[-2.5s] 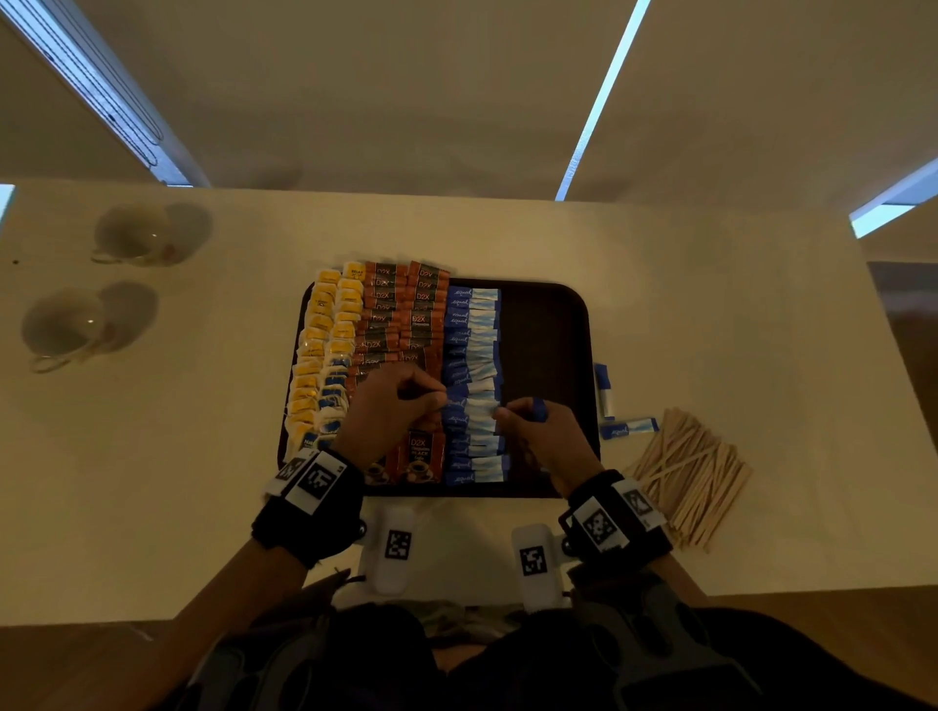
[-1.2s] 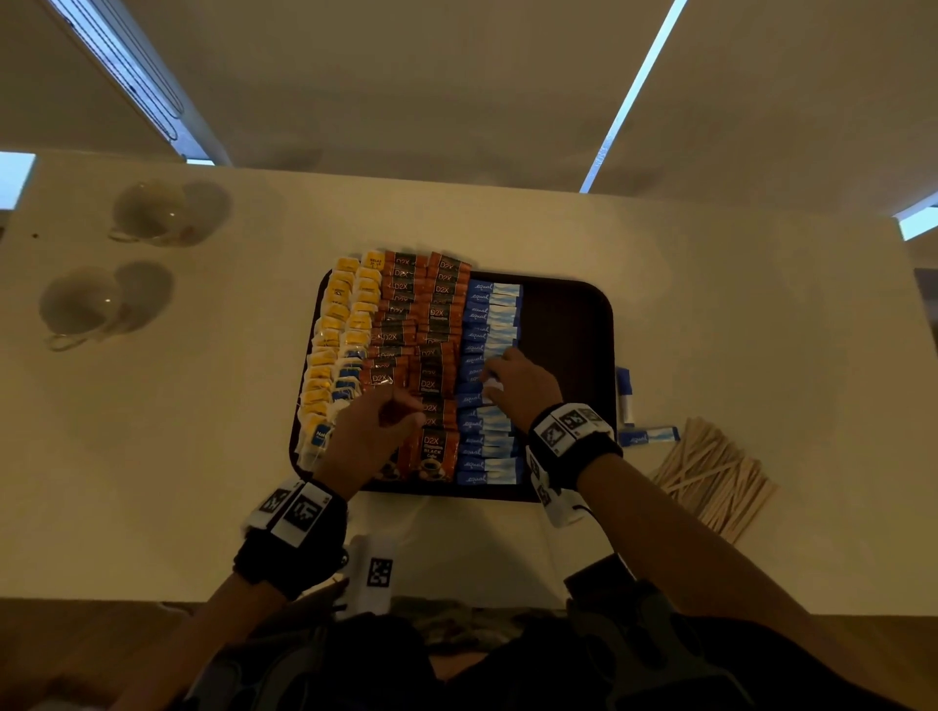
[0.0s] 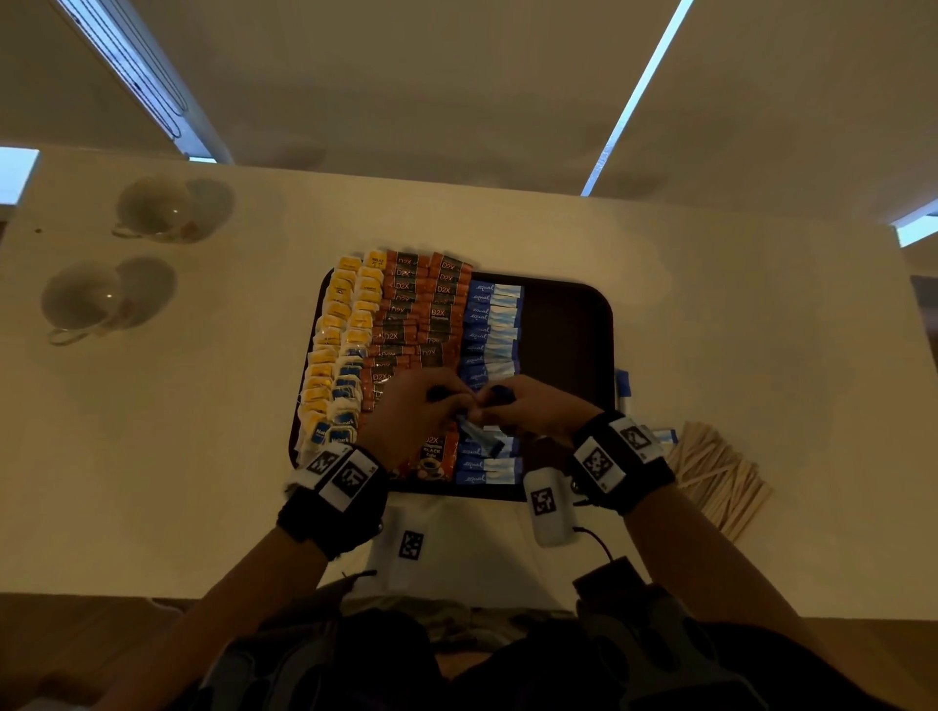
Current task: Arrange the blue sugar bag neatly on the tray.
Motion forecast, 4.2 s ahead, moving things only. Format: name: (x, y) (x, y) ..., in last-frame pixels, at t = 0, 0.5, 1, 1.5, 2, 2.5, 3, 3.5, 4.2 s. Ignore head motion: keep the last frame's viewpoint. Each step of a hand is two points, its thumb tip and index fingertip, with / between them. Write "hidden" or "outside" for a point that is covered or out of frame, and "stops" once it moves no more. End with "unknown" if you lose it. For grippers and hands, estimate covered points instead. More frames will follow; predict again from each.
blue sugar sachet: (478, 432) (487, 393) (490, 376) hidden hidden hidden hidden hidden hidden
blue sugar sachet: (498, 394) (549, 385) (532, 395) (508, 408) (515, 427) (512, 417) (494, 364) (500, 371) (500, 371)
blue sugar sachet: (663, 435) (663, 435) (663, 435) (663, 435) (663, 435) (663, 435) (663, 435) (663, 435) (644, 433)
left hand: (470, 398)/(475, 394) (444, 385)/(437, 388) (419, 395)/(413, 394) (512, 409)/(511, 392) (483, 431)/(485, 424) (488, 422)/(484, 428) (421, 403)/(417, 401) (410, 410)/(410, 410) (363, 466)/(365, 462)
right hand: (471, 416)/(472, 420) (514, 394)/(514, 396) (505, 378)/(515, 374) (516, 341)/(460, 402) (526, 421)/(521, 411) (526, 410)/(521, 407) (509, 359)/(511, 358) (591, 380)/(603, 376) (616, 461)/(645, 407)

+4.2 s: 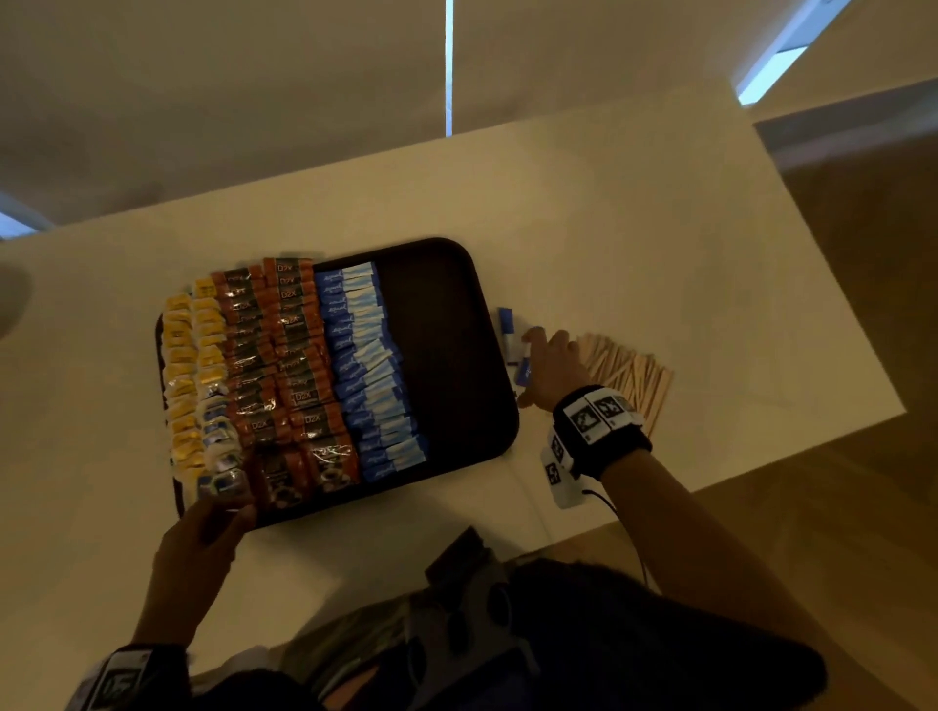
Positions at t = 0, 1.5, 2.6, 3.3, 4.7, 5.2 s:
blue sugar sachet: (507, 336) (500, 315) (263, 405) (244, 403) (305, 319) (289, 382)
blue sugar sachet: (523, 368) (511, 307) (243, 389) (271, 375) (315, 309) (300, 341)
left hand: (248, 507)/(253, 501) (278, 501)/(283, 497) (233, 397)/(239, 398) (196, 389)/(193, 397) (211, 364)/(224, 358) (258, 366)/(264, 369)
right hand: (517, 401)/(532, 339) (501, 338)/(516, 326) (274, 397)/(279, 437) (284, 395)/(290, 422) (320, 341)/(323, 368) (292, 374)/(296, 404)

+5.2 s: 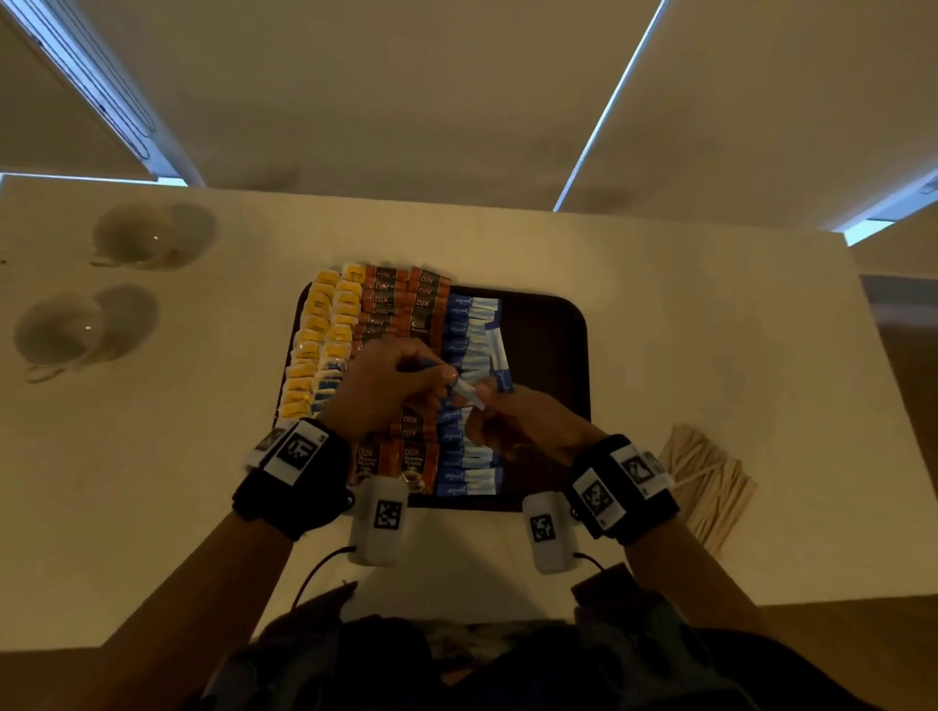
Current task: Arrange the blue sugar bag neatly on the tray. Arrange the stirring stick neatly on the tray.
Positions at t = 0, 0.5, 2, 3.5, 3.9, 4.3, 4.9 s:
blue sugar sachet: (465, 390) (487, 360) (477, 345) (477, 345) (477, 345) hidden hidden
blue sugar sachet: (500, 361) (515, 335) (468, 377) (470, 377) (470, 378) hidden hidden
bundle of wooden stirring sticks: hidden hidden hidden hidden hidden (733, 493) (709, 483)
left hand: (451, 370)/(448, 373) (441, 368)/(437, 367) (439, 363)/(442, 366) (391, 414)/(386, 409) (396, 422)/(394, 416) (408, 442)/(408, 436) (411, 473)/(405, 468)
right hand: (471, 385)/(468, 412) (513, 354)/(516, 368) (495, 381)/(488, 382) (485, 367)/(490, 371) (520, 388)/(532, 384) (706, 481)/(758, 509) (702, 482)/(727, 494)

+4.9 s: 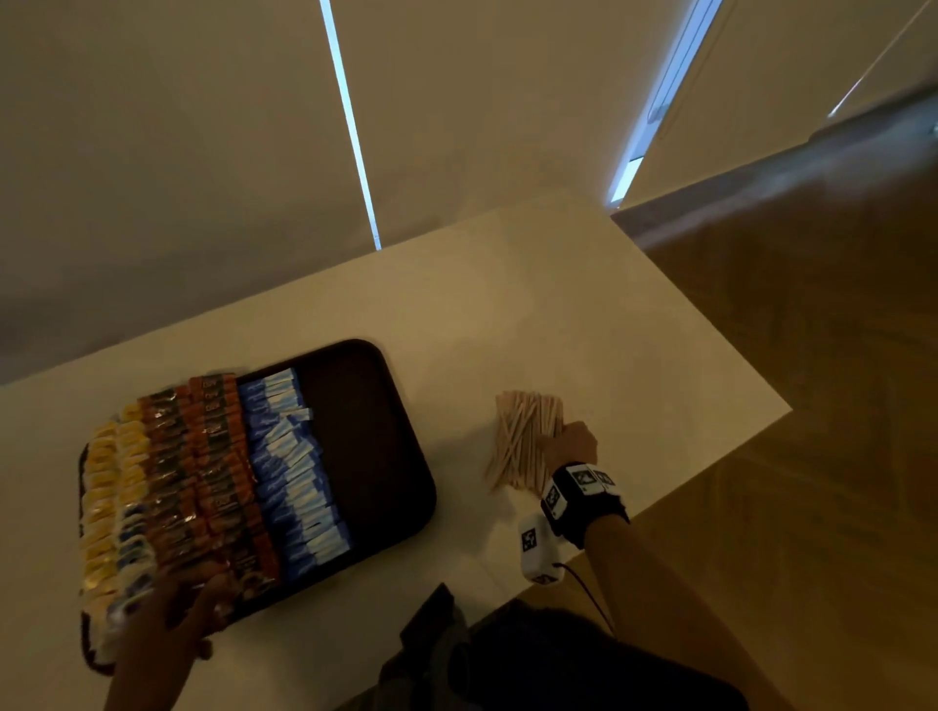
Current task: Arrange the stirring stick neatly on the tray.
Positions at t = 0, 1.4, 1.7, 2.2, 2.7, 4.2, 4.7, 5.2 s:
bundle of wooden stirring sticks: (548, 432) (350, 415) (127, 367) (21, 377) outside outside outside outside
left hand: (219, 580)/(219, 576) (258, 443)/(257, 432) (24, 286)/(86, 272) outside outside outside outside outside
right hand: (537, 435)/(571, 434) (329, 432)/(333, 439) (131, 384)/(178, 410) outside outside outside outside/(10, 516) outside/(14, 518)

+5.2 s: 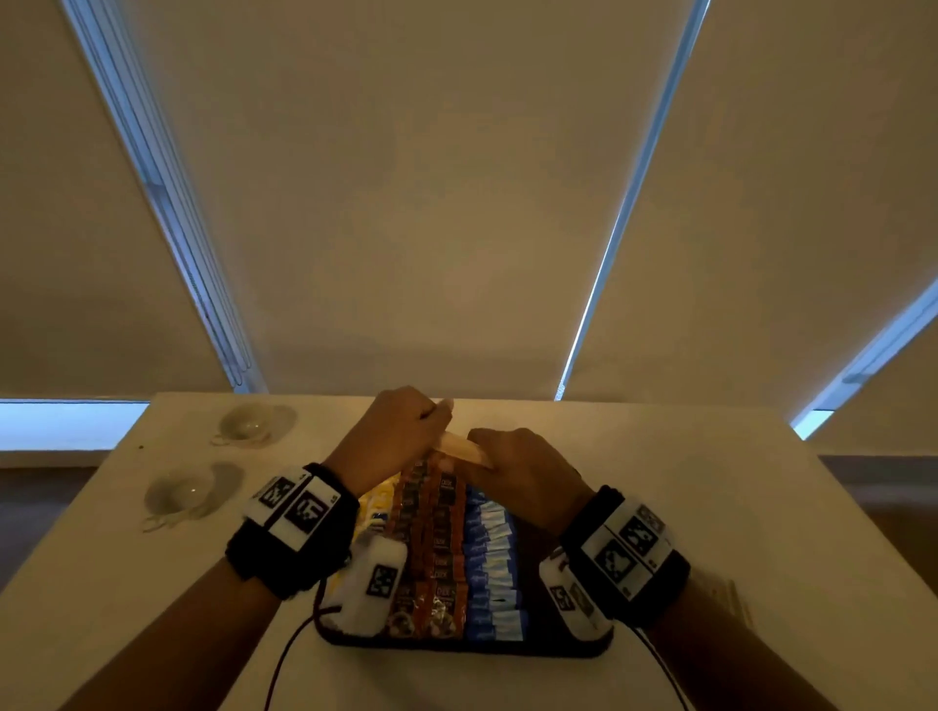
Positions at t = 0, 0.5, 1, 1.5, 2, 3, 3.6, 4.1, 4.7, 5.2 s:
bundle of wooden stirring sticks: (462, 449) (463, 527) (558, 518) (556, 510) (565, 515) (558, 520) (549, 508) (568, 509) stops
bundle of wooden stirring sticks: (724, 598) (724, 598) (724, 598) (724, 598) (724, 598) (724, 598) (724, 598) (719, 612) (725, 605) (731, 578)
left hand: (450, 395)/(418, 447) (475, 492)/(463, 523) (382, 522)/(389, 534) (374, 520)/(379, 537) (369, 521)/(371, 538) (361, 530)/(363, 545) (356, 538)/(359, 547) (371, 570)/(371, 577) unknown
right hand: (444, 462)/(468, 469) (461, 545)/(459, 511) (554, 522)/(566, 534) (547, 528)/(559, 530) (527, 502)/(537, 489) (499, 507)/(509, 484) (555, 511)/(569, 486) (698, 617)/(772, 653) (717, 618)/(732, 635) (718, 589)/(721, 595)

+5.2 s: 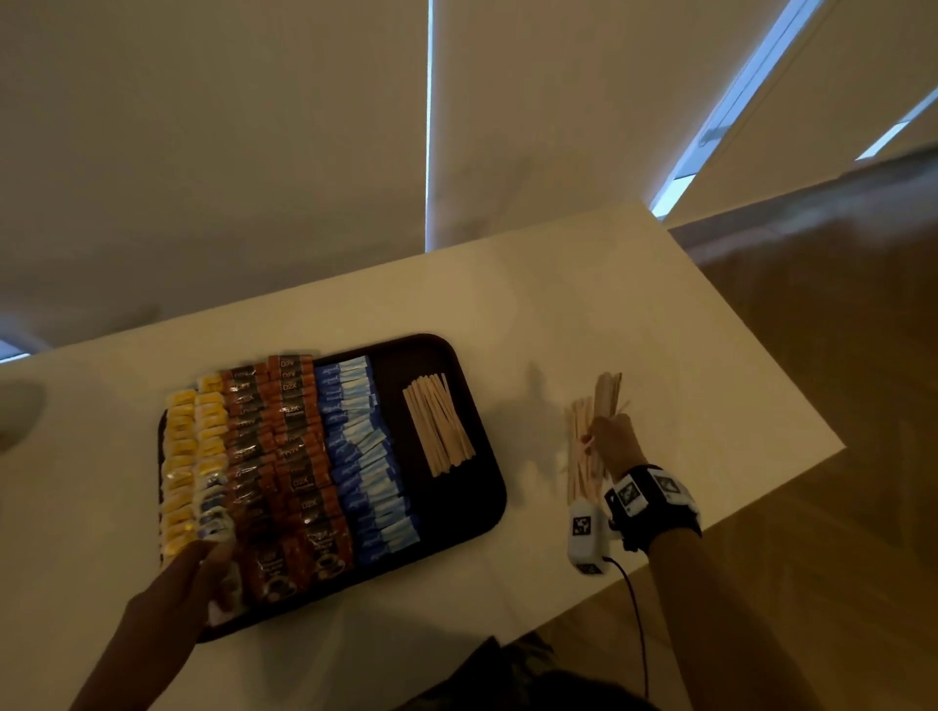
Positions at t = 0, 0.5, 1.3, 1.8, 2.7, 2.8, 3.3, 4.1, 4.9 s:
bundle of wooden stirring sticks: (605, 415) (336, 441) (308, 481) (284, 490) (275, 495) (270, 491) (280, 474) (302, 490) (380, 436)
left hand: (229, 543)/(244, 555) (288, 386)/(309, 370) (289, 495)/(346, 490) (249, 454)/(326, 453) (244, 453)/(247, 484) (228, 428)/(231, 477) (239, 422)/(251, 470) (292, 446)/(288, 504) (337, 440)/(345, 426)
right hand: (595, 422)/(598, 421) (332, 457)/(350, 483) (309, 385)/(330, 440) (245, 450)/(246, 499) (329, 407)/(321, 460) (325, 407)/(320, 458) (287, 510)/(315, 466) (320, 508)/(349, 490) (395, 472)/(394, 475)

